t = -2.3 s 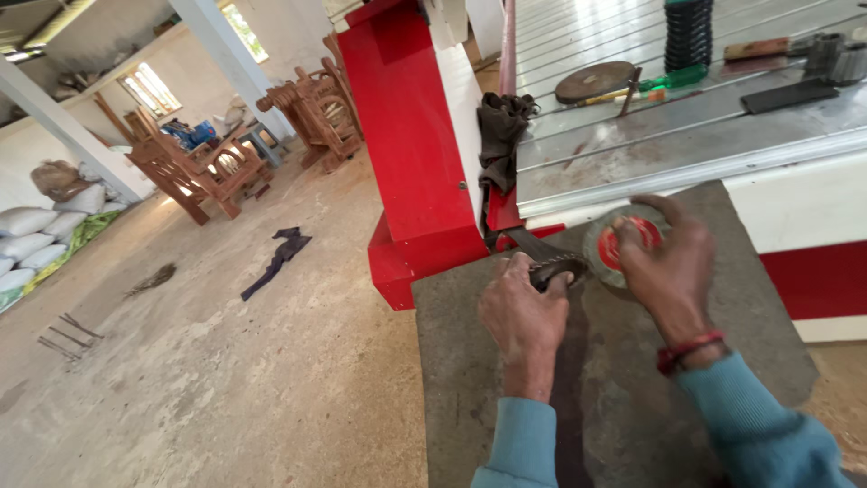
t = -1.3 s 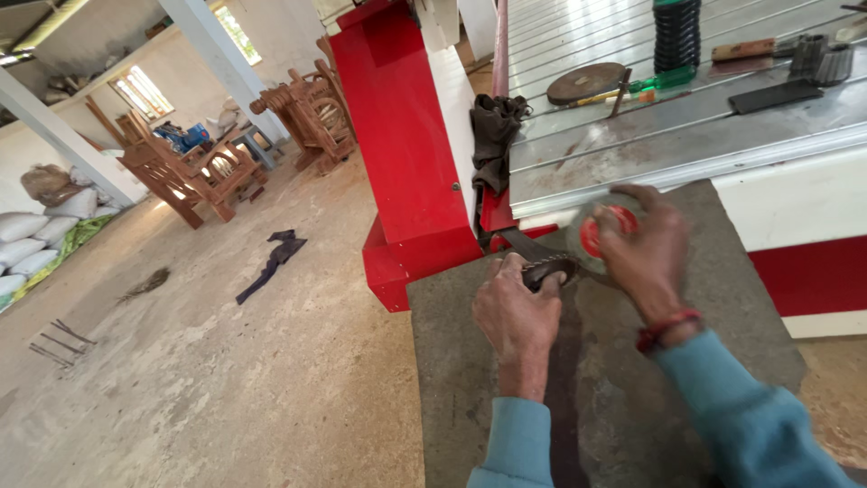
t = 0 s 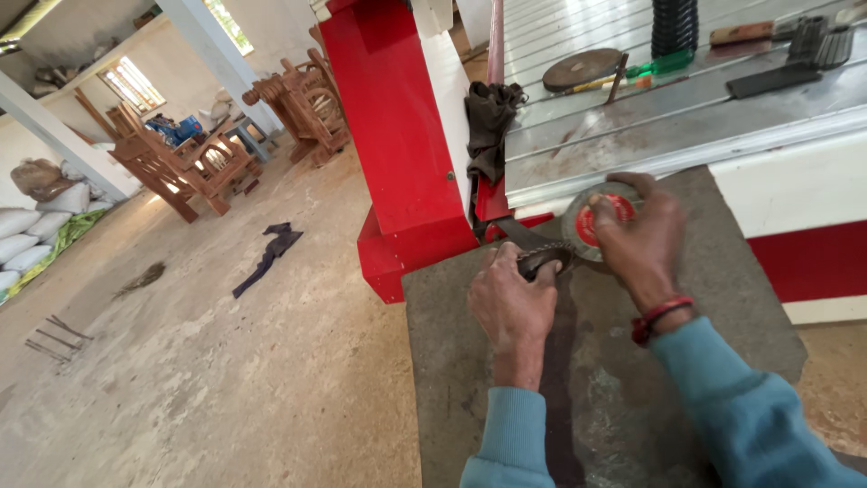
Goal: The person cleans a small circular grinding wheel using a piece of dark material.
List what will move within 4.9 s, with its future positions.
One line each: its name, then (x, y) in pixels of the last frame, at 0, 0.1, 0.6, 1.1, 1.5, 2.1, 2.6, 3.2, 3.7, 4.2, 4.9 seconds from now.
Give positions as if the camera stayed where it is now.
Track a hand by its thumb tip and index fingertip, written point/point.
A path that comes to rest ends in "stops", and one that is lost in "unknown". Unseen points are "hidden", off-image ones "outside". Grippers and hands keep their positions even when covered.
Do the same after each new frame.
grinding wheel with red label: (604, 222) (601, 218) (622, 235) (605, 219) (603, 217) (612, 227) (608, 225) (602, 215) (615, 227) (613, 228) (661, 236)
right hand: (597, 198)/(616, 178) (595, 201)/(611, 178) (611, 210)/(629, 185) (600, 197)/(616, 177) (594, 194)/(610, 174) (603, 205)/(622, 184) (600, 202)/(618, 180) (593, 191)/(613, 168) (605, 206)/(623, 184) (610, 209)/(626, 186) (653, 210)/(666, 190)

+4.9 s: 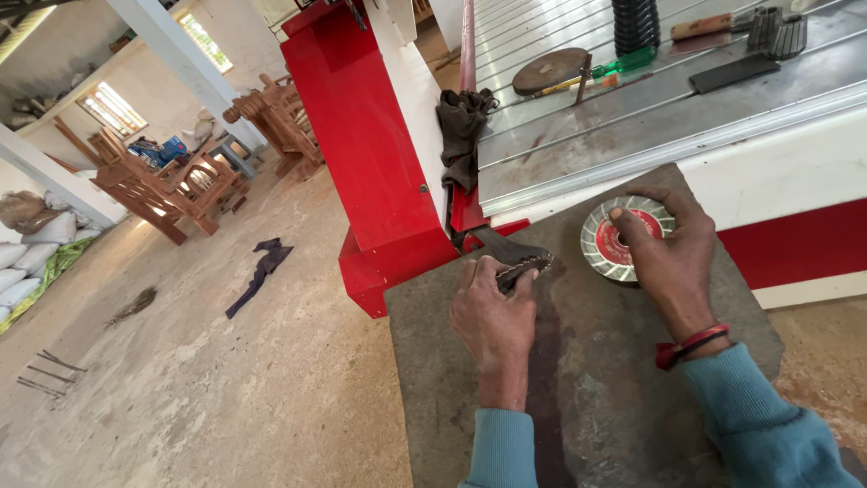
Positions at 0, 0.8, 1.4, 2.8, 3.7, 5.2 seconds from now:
grinding wheel with red label: (629, 239) (568, 224) (606, 229) (589, 241) (592, 256) (576, 233)
right hand: (618, 213)/(630, 192) (545, 209)/(562, 184) (585, 206)/(606, 183) (573, 217)/(593, 199) (575, 234)/(593, 213) (564, 207)/(586, 186)

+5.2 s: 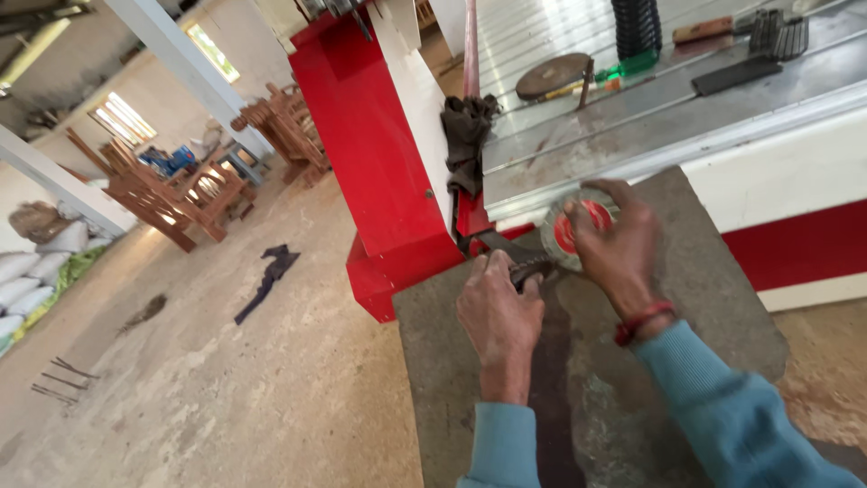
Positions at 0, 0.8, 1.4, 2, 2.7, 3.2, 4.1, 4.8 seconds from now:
grinding wheel with red label: (581, 229) (593, 244) (598, 247) (592, 241) (599, 247) (577, 222) (593, 239) (626, 240)
right hand: (568, 203)/(590, 183) (580, 218)/(599, 196) (582, 220)/(601, 198) (578, 213)/(595, 194) (586, 217)/(604, 196) (569, 200)/(587, 179) (582, 214)/(600, 193) (623, 215)/(642, 196)

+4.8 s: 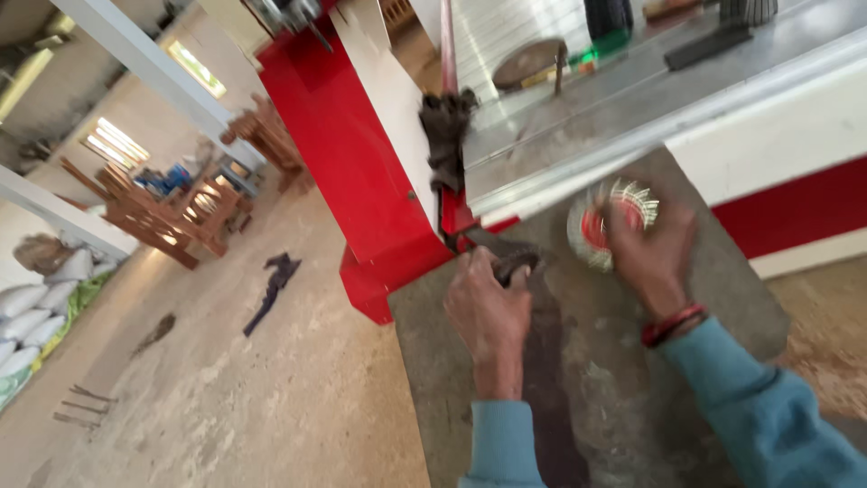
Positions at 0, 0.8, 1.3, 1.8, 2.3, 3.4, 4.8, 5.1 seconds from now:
grinding wheel with red label: (612, 225) (549, 211) (580, 230) (575, 230) (577, 228) (572, 228) (576, 224) (582, 231)
right hand: (607, 200)/(625, 180) (527, 193)/(537, 168) (560, 208)/(575, 183) (556, 207)/(570, 183) (558, 203)/(573, 181) (554, 202)/(573, 180) (560, 198)/(573, 179) (567, 204)/(582, 187)

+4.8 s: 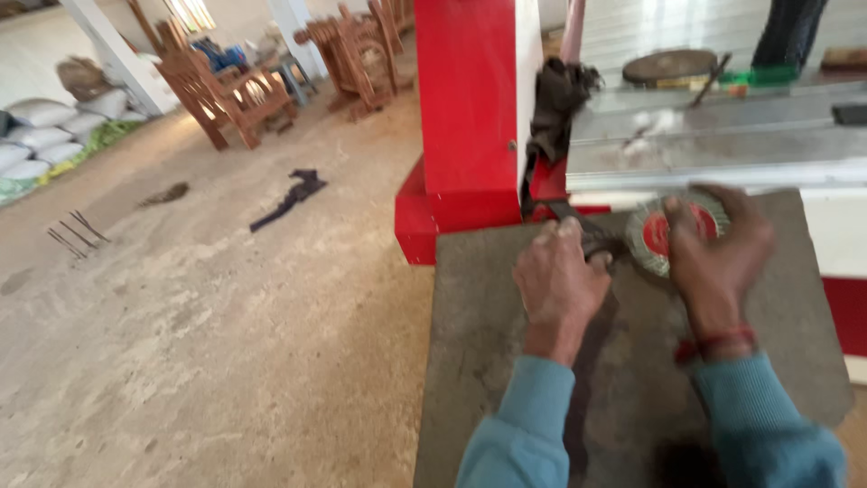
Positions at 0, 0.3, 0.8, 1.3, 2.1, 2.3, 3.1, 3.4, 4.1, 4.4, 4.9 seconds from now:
grinding wheel with red label: (677, 235) (681, 243) (669, 226) (671, 223) (663, 219) (676, 238) (669, 224) (669, 230) (674, 228) (680, 245) (667, 223)

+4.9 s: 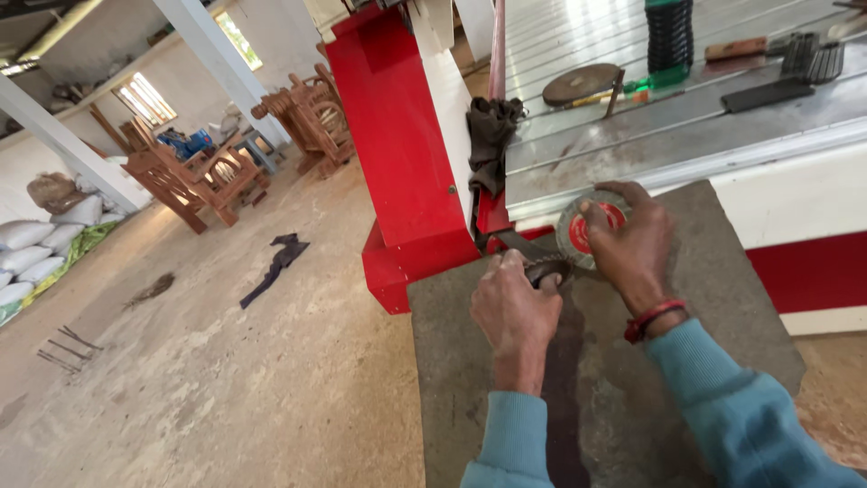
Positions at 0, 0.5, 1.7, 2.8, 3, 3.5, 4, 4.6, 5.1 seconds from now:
grinding wheel with red label: (596, 229) (612, 249) (601, 230) (596, 230) (612, 246) (594, 227) (608, 245) (594, 228) (608, 245)
right hand: (588, 206)/(603, 189) (601, 219)/(621, 201) (592, 205)/(607, 186) (587, 208)/(604, 192) (601, 222)/(621, 205) (587, 205)/(600, 187) (599, 219)/(615, 198) (587, 207)/(602, 191) (596, 218)/(615, 197)

